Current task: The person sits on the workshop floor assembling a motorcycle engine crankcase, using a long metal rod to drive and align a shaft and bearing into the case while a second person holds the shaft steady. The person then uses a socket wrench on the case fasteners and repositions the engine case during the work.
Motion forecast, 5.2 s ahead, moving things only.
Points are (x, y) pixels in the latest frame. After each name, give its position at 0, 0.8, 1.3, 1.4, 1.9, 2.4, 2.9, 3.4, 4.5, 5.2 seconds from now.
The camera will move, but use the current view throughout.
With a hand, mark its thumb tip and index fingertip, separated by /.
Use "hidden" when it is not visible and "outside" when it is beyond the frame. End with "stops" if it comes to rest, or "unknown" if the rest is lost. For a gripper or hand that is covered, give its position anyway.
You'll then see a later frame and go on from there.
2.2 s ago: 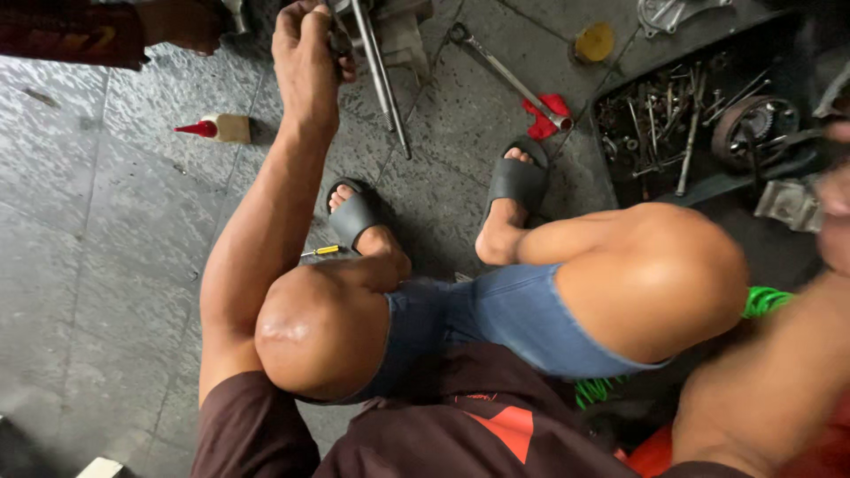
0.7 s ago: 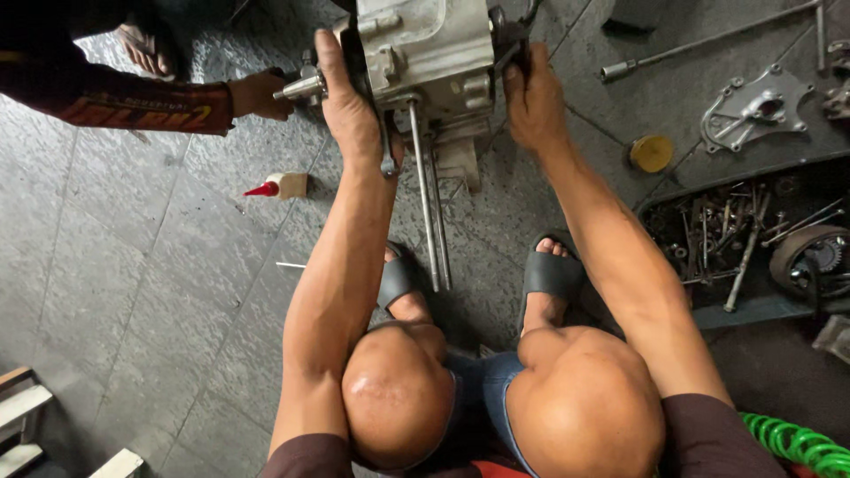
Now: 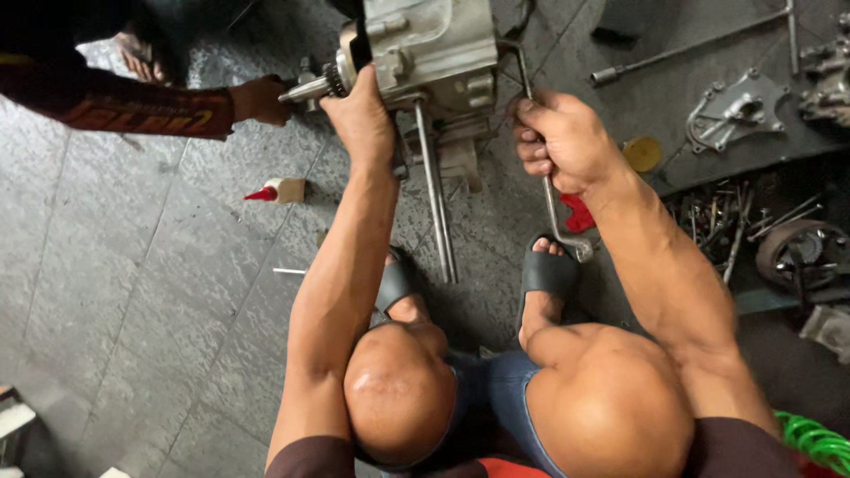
long offset ring wrench: (539, 149) (519, 84) (545, 133) (534, 112) (540, 124) (545, 138) hidden hidden hidden (519, 93)
crankshaft with bearing and connecting rod: (345, 69) (362, 65) (373, 64) (367, 69) (359, 69) (377, 63) (359, 71) (377, 62) (367, 68) (351, 73)
left hand: (367, 59)/(345, 62) (383, 50)/(352, 69) (394, 57)/(359, 65) (388, 57)/(353, 65) (383, 53)/(350, 62) (399, 54)/(364, 64) (384, 53)/(353, 63) (397, 49)/(362, 62) (387, 54)/(352, 64) (374, 65)/(344, 70)
right hand: (523, 103)/(521, 117) (514, 52)/(500, 54) (548, 79)/(550, 111) (545, 68)/(542, 104) (512, 46)/(487, 47) (545, 70)/(551, 110) (527, 40)/(507, 77) (526, 69)/(533, 39) (518, 50)/(506, 62) (525, 55)/(515, 94)

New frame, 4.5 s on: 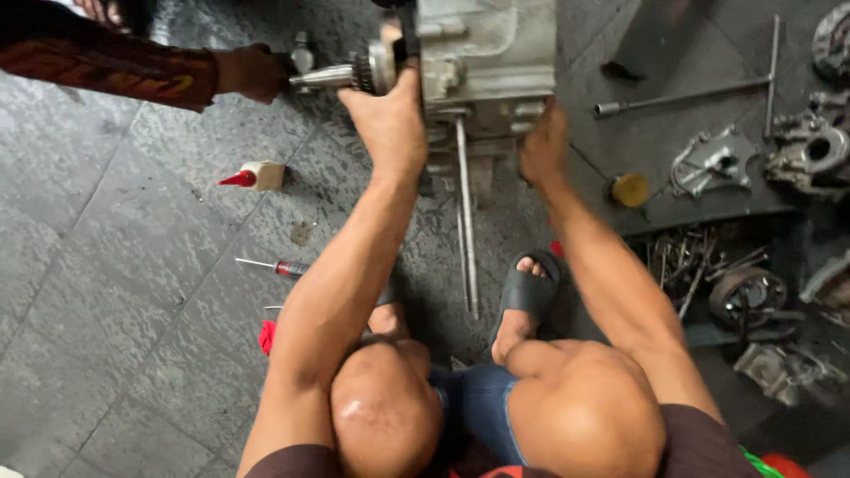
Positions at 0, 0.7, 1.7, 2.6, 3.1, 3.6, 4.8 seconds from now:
long offset ring wrench: hidden (537, 126) (552, 162) hidden hidden hidden hidden
aluminium engine crankcase with long studs: (487, 60) (460, 69) (464, 68) outside outside (539, 31) (501, 44)
crankshaft with bearing and connecting rod: (382, 66) (363, 68) (366, 72) (423, 38) (450, 34) (455, 84) (419, 62)
left hand: (409, 56)/(365, 58) (391, 64)/(355, 63) (392, 71)/(356, 67) (449, 59)/(393, 52) (430, 98)/(431, 70) (439, 109)/(448, 110) (435, 165)/(431, 141)
right hand: (542, 79)/(523, 85) (548, 85)/(529, 120) (552, 118)/(548, 153) (560, 73)/(550, 76) outside outside/(409, 2) outside

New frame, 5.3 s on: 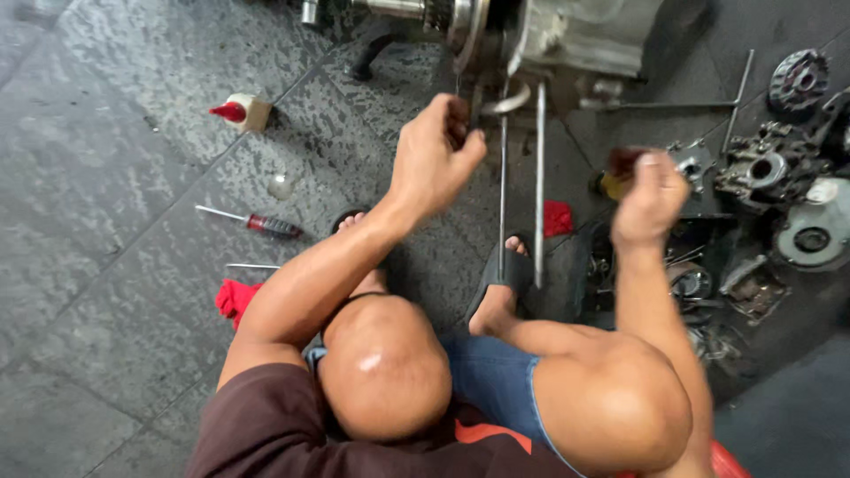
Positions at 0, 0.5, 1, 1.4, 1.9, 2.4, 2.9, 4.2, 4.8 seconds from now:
crankshaft with bearing and connecting rod: (469, 21) (472, 19) (479, 33) (475, 17) outside (472, 3) stops
left hand: (479, 135)/(463, 120) (502, 86)/(467, 68) (486, 75)/(484, 83) (457, 96)/(471, 84) (469, 16)/(477, 46) (475, 39)/(468, 54) stops
right hand: (647, 154)/(627, 153) (587, 108)/(579, 94) (545, 105)/(536, 113) (475, 106)/(484, 110) (477, 107)/(465, 106) (476, 120)/(469, 115) stops

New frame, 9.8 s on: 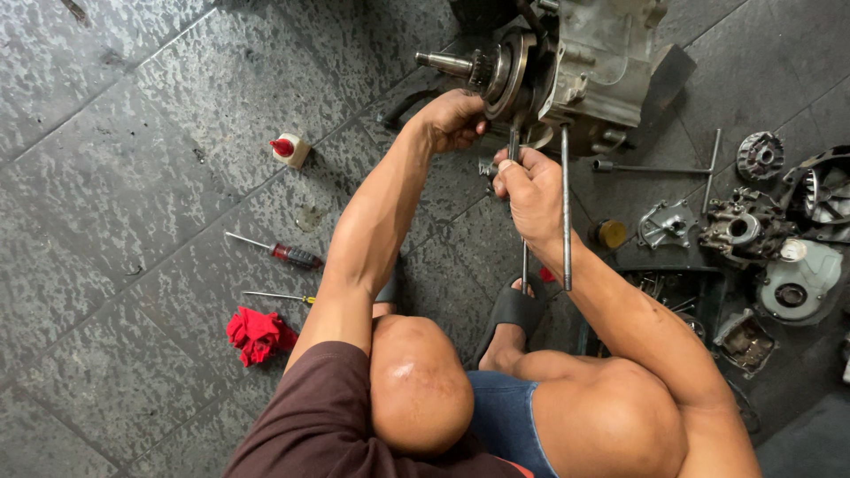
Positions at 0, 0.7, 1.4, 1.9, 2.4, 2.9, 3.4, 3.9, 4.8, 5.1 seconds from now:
long offset ring wrench: hidden hidden hidden hidden hidden hidden (551, 157) (551, 157) (569, 174) (563, 163)
aluminium engine crankcase with long studs: (603, 68) (603, 68) (603, 68) (603, 68) (603, 68) (603, 68) (592, 87) (580, 82) (582, 92) (582, 92)
crankshaft with bearing and connecting rod: (505, 72) (505, 72) (502, 73) (508, 72) (486, 77) (490, 78) (448, 70) (437, 70) (472, 72) (473, 68)
left hand: (497, 101)/(490, 113) (498, 101)/(492, 112) (499, 100)/(492, 114) (503, 99)/(496, 112) (492, 107)/(487, 117) (464, 96)/(483, 110) (463, 90)/(470, 98) (456, 102)/(456, 111) (465, 133)/(464, 143) (482, 86)/(474, 114)
right hand: (504, 164)/(496, 162) (505, 164)/(497, 163) (504, 166)/(495, 164) (508, 165)/(500, 164) (486, 165)/(478, 170) (482, 192)/(489, 161) (574, 135)/(572, 114) (555, 113)/(543, 122) (580, 158)/(562, 173) (570, 152)/(557, 152)

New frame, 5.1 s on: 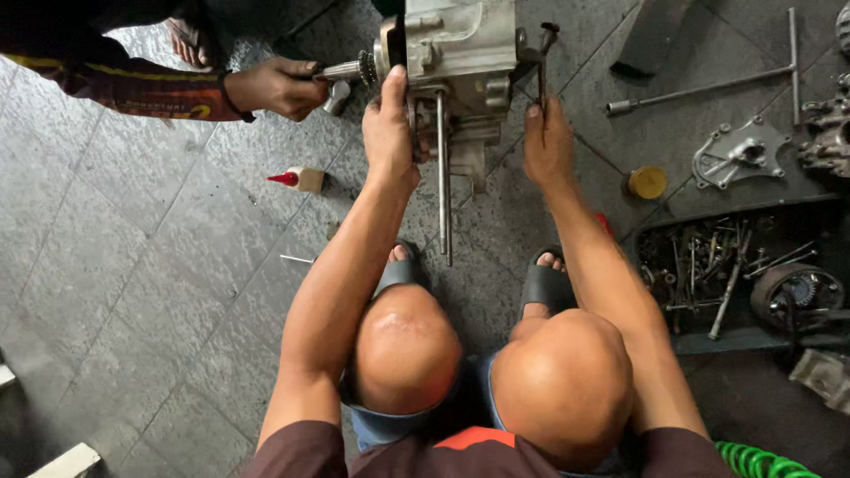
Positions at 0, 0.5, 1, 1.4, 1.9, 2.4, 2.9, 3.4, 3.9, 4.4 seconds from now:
long offset ring wrench: (543, 114) (533, 101) (541, 130) (548, 138) (540, 102) (577, 145) (541, 104) (551, 121) stops
aluminium engine crankcase with long studs: (460, 44) (460, 44) (463, 40) (460, 46) (472, 48) (478, 43) (469, 52) (479, 40) (463, 50) (480, 53)
crankshaft with bearing and connecting rod: (385, 58) (390, 58) (389, 57) (383, 63) (396, 61) (403, 60) (392, 61) (405, 58) (387, 63) (406, 61)
left hand: (394, 72)/(411, 98) (410, 39)/(431, 62) (411, 35)/(408, 61) (405, 46)/(408, 72) (417, 43)/(415, 76) (423, 50)/(425, 73) (415, 39)/(418, 52) (426, 42)/(425, 69) (411, 47)/(417, 63) (429, 34)/(434, 61)
right hand: (532, 102)/(530, 106) (515, 88)/(520, 76) (534, 92)/(528, 125) (547, 109)/(540, 141) (528, 77)/(522, 103) (568, 115)/(567, 142) (535, 81)/(526, 106) (549, 87)/(538, 119) (544, 97)/(542, 133) (525, 85)/(524, 83)

